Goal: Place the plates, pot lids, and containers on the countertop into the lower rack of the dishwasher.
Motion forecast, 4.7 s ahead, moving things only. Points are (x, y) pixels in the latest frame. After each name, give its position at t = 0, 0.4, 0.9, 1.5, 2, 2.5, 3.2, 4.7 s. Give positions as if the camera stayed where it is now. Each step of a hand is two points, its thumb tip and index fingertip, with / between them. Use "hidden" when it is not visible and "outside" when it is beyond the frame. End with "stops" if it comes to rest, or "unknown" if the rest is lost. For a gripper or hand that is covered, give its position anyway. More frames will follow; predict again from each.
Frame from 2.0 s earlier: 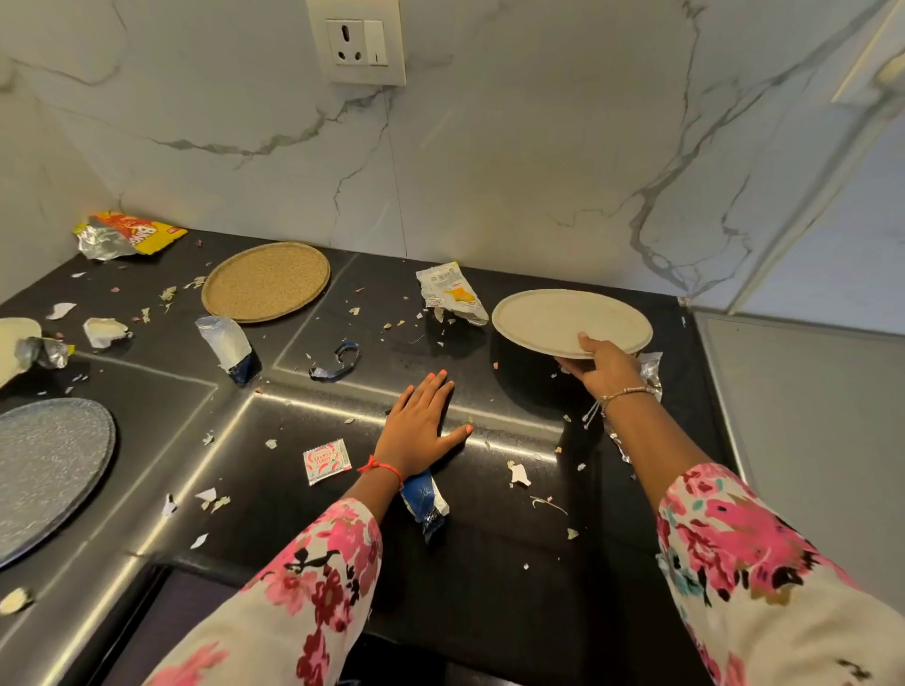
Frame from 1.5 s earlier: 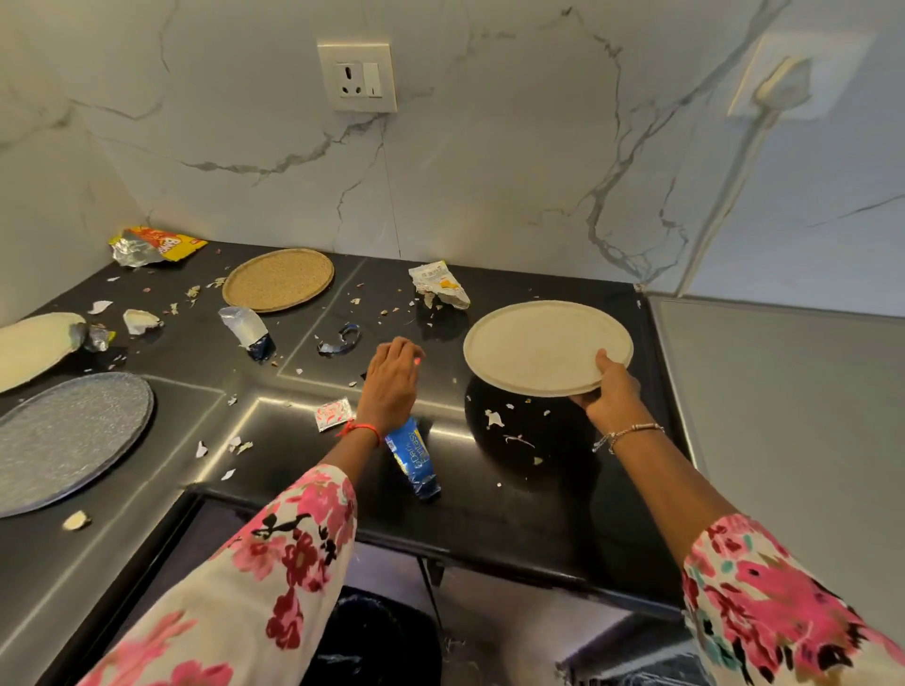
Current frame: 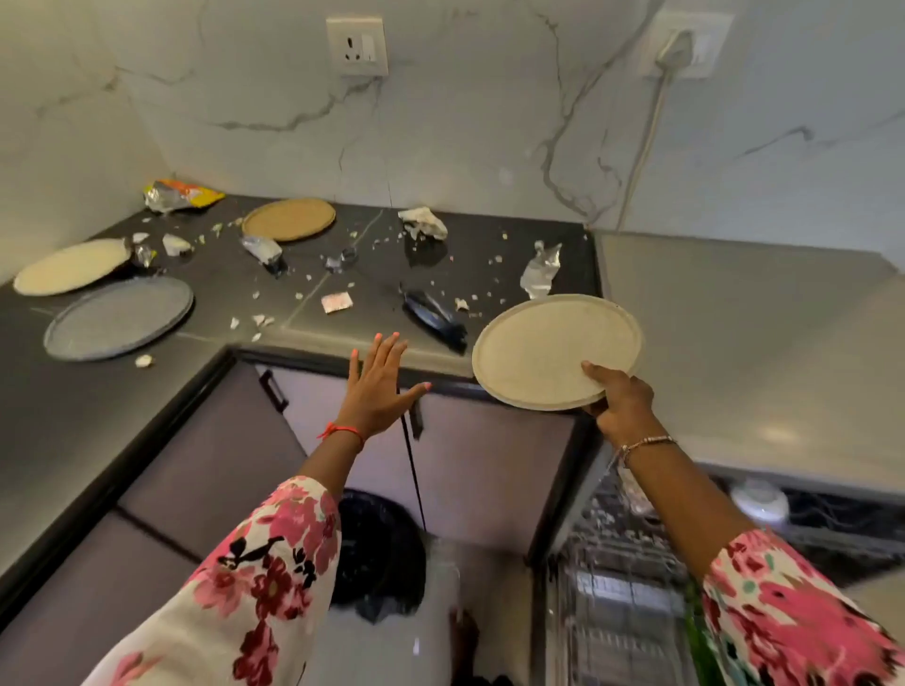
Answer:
cream round plate: (557, 352) (657, 645) outside outside outside (863, 673) (820, 671) (829, 655)
left hand: (429, 383)/(405, 342) outside/(481, 604) outside outside outside outside outside outside
right hand: (577, 366)/(593, 362) (709, 685)/(715, 657) outside outside outside/(904, 679) (888, 674)/(876, 659) (828, 662)/(827, 652) outside/(564, 639)

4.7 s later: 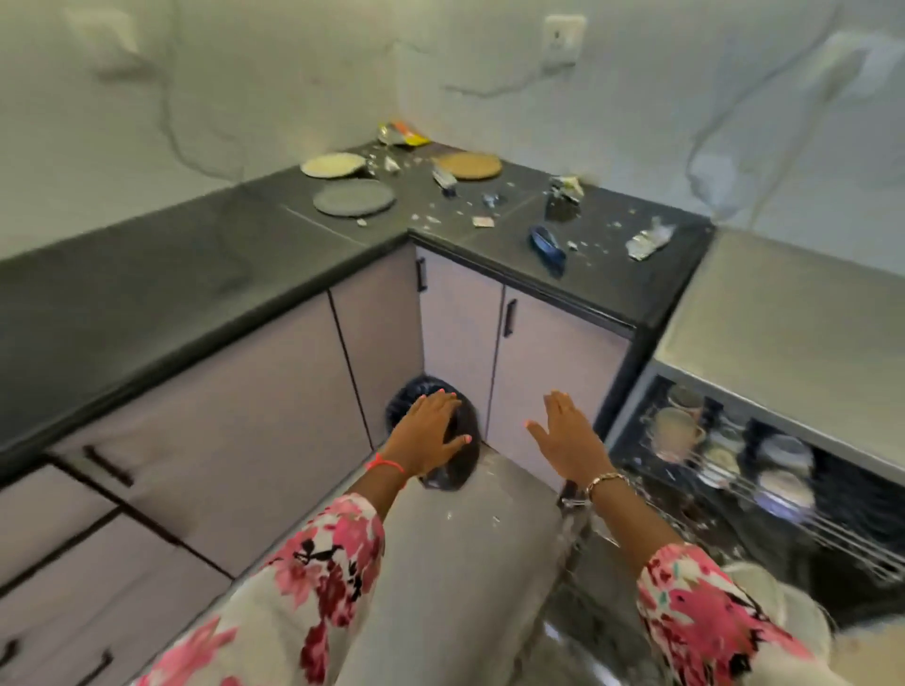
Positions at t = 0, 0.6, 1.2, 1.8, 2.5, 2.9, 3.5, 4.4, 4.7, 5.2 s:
gray speckled plate: (353, 198) (353, 198) (353, 198) (350, 198) (367, 195) (398, 222) (485, 401) outside outside (706, 568)
left hand: (468, 433)/(457, 396) (354, 274)/(345, 260) (323, 216)/(310, 205) (320, 207)/(308, 203) (321, 207)/(308, 203) (342, 237)/(331, 225) (403, 416)/(402, 387) outside/(560, 627) (634, 654)/(615, 594) (620, 577)/(608, 540)
right hand: (528, 419)/(548, 391) (409, 262)/(427, 257) (377, 191)/(388, 196) (385, 198)/(386, 198) (374, 190)/(388, 197) (406, 218)/(417, 223) (499, 403)/(513, 408) outside outside/(817, 642) (706, 583)/(712, 571)

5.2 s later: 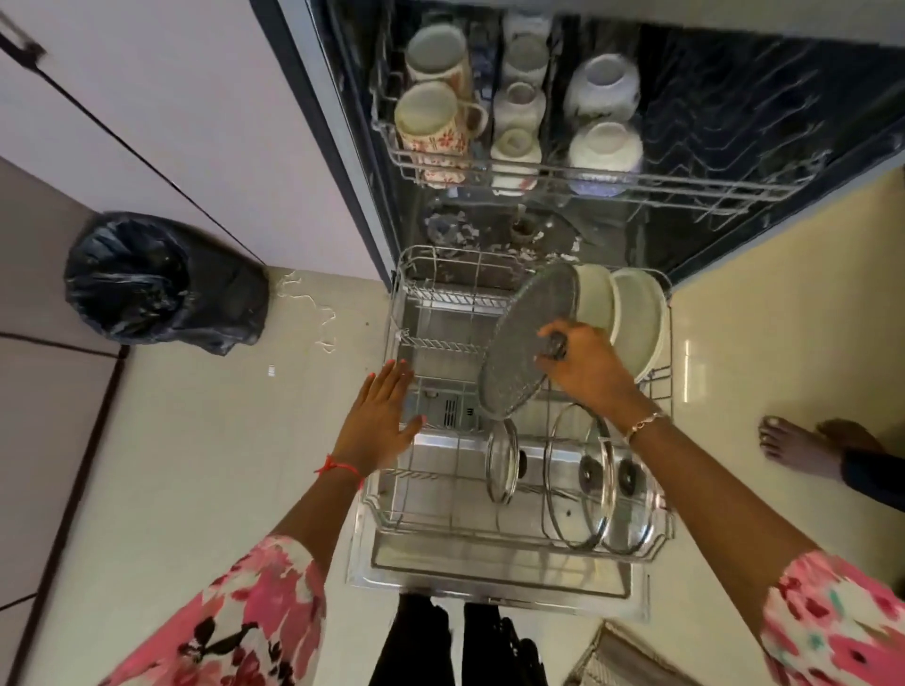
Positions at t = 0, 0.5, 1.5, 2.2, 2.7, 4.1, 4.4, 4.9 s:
gray speckled plate: (527, 339) (477, 297) (498, 296) (499, 303) (499, 309) hidden hidden hidden
left hand: (424, 412)/(408, 358) (404, 378)/(402, 341) (392, 357)/(396, 314) (382, 363)/(396, 319) (384, 360)/(396, 317) outside outside outside
right hand: (530, 361)/(538, 335) (497, 285)/(516, 275) (503, 276)/(513, 300) (502, 282)/(511, 309) (494, 285)/(501, 309) outside outside outside

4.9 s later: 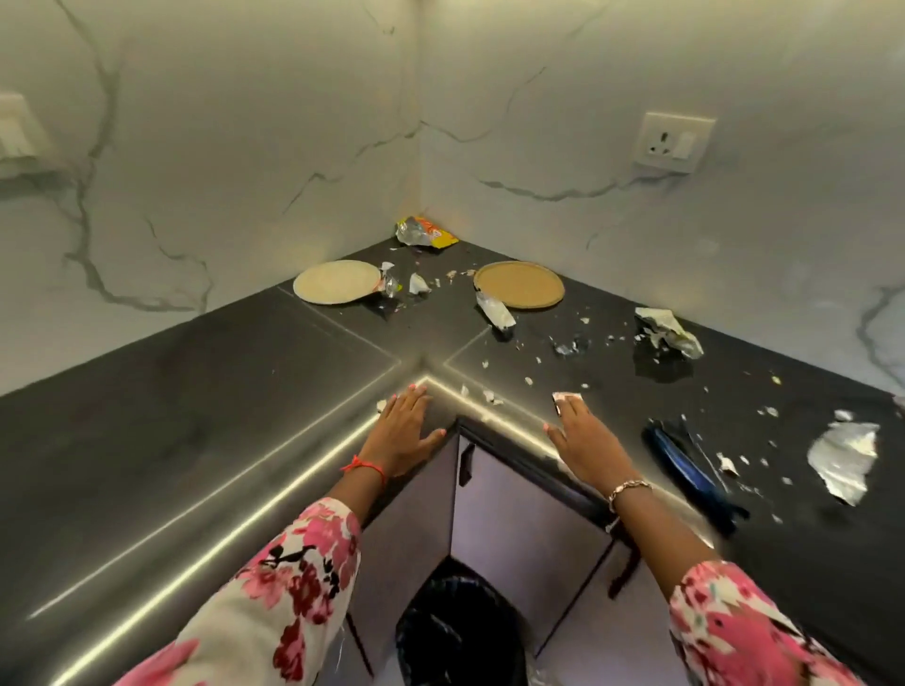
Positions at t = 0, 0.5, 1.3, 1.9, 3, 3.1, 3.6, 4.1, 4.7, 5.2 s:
tan speckled plate: (519, 284) (519, 284) (525, 291) (541, 323) outside outside outside outside outside outside
left hand: (447, 427)/(431, 393) (455, 339)/(439, 322) (453, 330)/(442, 312) (452, 339)/(437, 321) outside outside outside outside outside outside
right hand: (547, 424)/(558, 401) (529, 319)/(534, 308) (524, 317)/(521, 312) (546, 338)/(537, 320) outside outside outside outside outside outside

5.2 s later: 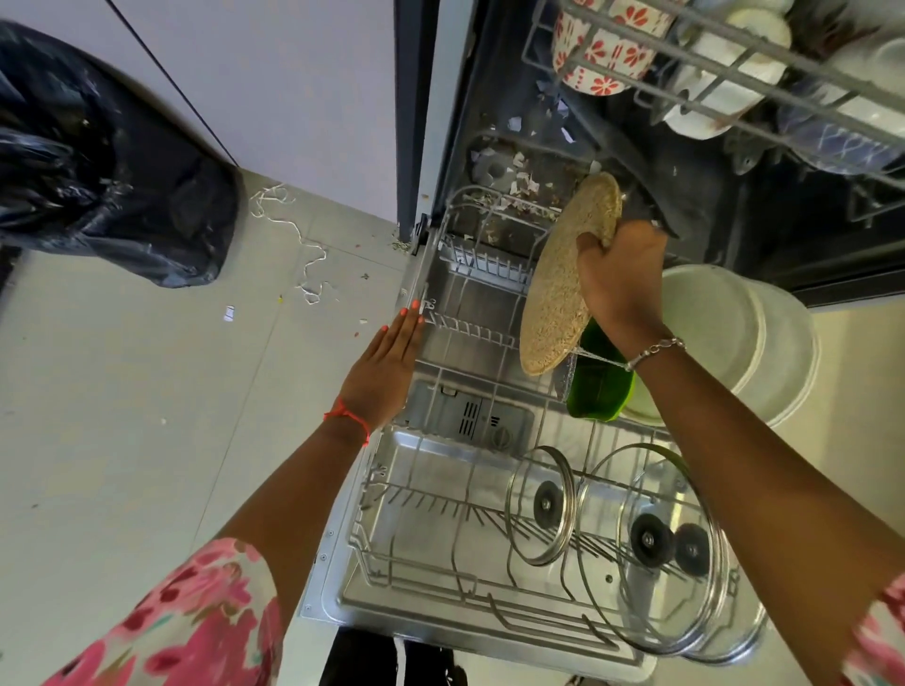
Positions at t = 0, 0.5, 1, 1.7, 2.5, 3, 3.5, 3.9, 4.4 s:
tan speckled plate: (568, 274) (552, 287) (566, 275) (541, 285) (557, 277) (557, 277) hidden hidden hidden
left hand: (389, 373)/(418, 319) (389, 370)/(414, 319) (387, 372)/(414, 320) (394, 369)/(414, 321) (385, 369)/(372, 291) unknown
right hand: (590, 223)/(595, 240) (564, 243)/(577, 248) (581, 227)/(584, 248) (551, 249)/(557, 258) (493, 321)/(522, 273) unknown

